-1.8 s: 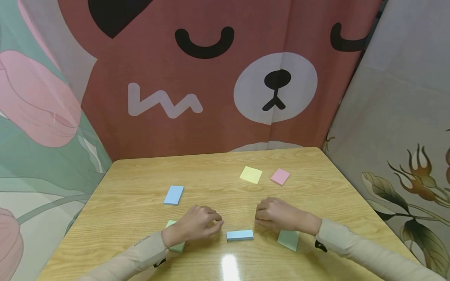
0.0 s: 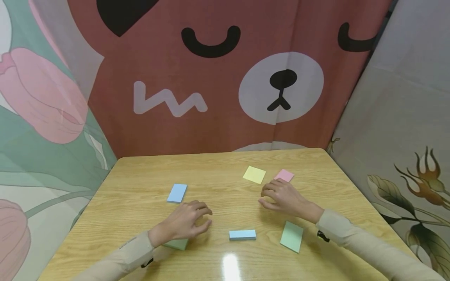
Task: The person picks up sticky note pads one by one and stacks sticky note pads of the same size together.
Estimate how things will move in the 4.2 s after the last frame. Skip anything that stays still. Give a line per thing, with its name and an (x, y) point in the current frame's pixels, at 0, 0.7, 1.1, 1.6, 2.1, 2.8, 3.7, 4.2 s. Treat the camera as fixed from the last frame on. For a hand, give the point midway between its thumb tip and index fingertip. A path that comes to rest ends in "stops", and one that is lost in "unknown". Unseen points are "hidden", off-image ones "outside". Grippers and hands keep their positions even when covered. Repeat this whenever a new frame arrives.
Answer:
left hand: (213, 219) (207, 219) (206, 219) (202, 221) (200, 224) (198, 227) (194, 230) (192, 232)
right hand: (262, 199) (263, 193) (264, 190) (264, 186) (265, 183) (261, 181) stops

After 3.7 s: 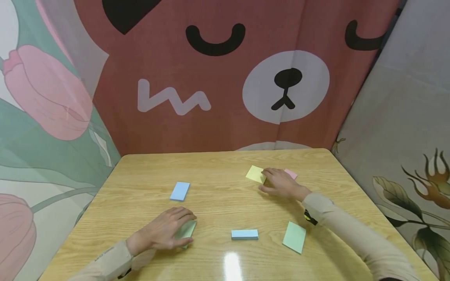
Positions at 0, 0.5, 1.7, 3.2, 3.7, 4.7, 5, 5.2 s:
left hand: (196, 229) (194, 230) (191, 236) (190, 237) (193, 234) (195, 230) stops

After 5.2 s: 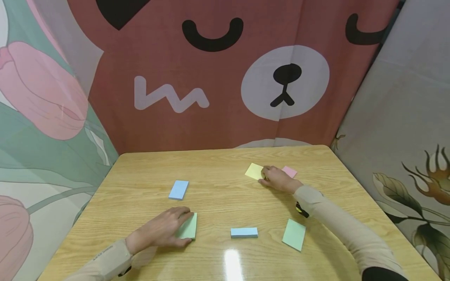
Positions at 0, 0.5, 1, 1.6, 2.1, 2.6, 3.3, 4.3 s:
green square sticky note pad: (184, 226) (189, 221) (194, 218) (199, 215) (203, 212) (208, 208) (217, 203) (232, 202)
left hand: (194, 227) (198, 221) (203, 219) (208, 216) (212, 214) (217, 209) (225, 204) (240, 203)

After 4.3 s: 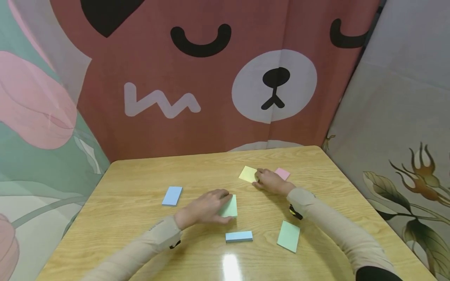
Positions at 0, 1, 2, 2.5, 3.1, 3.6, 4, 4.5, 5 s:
green square sticky note pad: (226, 206) (238, 208) (241, 214) stops
left hand: (234, 207) (247, 210) (250, 216) (249, 218) (249, 218) (243, 217) (236, 217) stops

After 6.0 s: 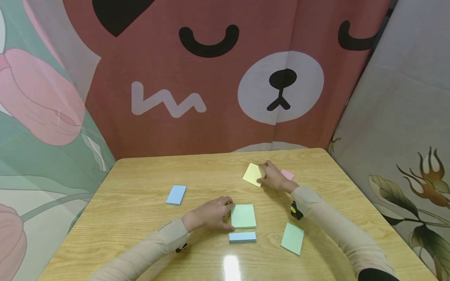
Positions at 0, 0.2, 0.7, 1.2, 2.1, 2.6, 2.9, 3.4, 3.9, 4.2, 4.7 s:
yellow square sticky note pad: (254, 175) (254, 174) (253, 175) (253, 175) (254, 179) (250, 185) (250, 189) (249, 193) (249, 195) (249, 202) (246, 206)
right hand: (260, 173) (260, 172) (260, 169) (260, 169) (261, 172) (257, 177) (256, 181) (254, 184) (254, 186) (253, 193) (250, 197)

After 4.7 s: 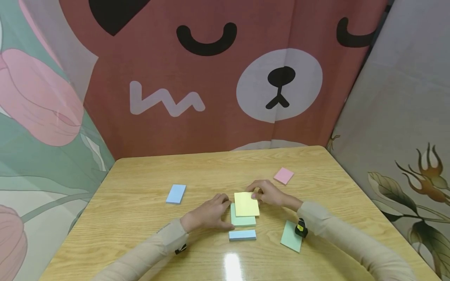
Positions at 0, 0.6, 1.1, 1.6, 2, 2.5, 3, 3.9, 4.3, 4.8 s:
yellow square sticky note pad: (246, 204) (245, 207) (245, 209) (244, 211) stops
right hand: (250, 195) (249, 198) (248, 201) (246, 203) (246, 205) (246, 205) (246, 206) (246, 202) (247, 198) (249, 200)

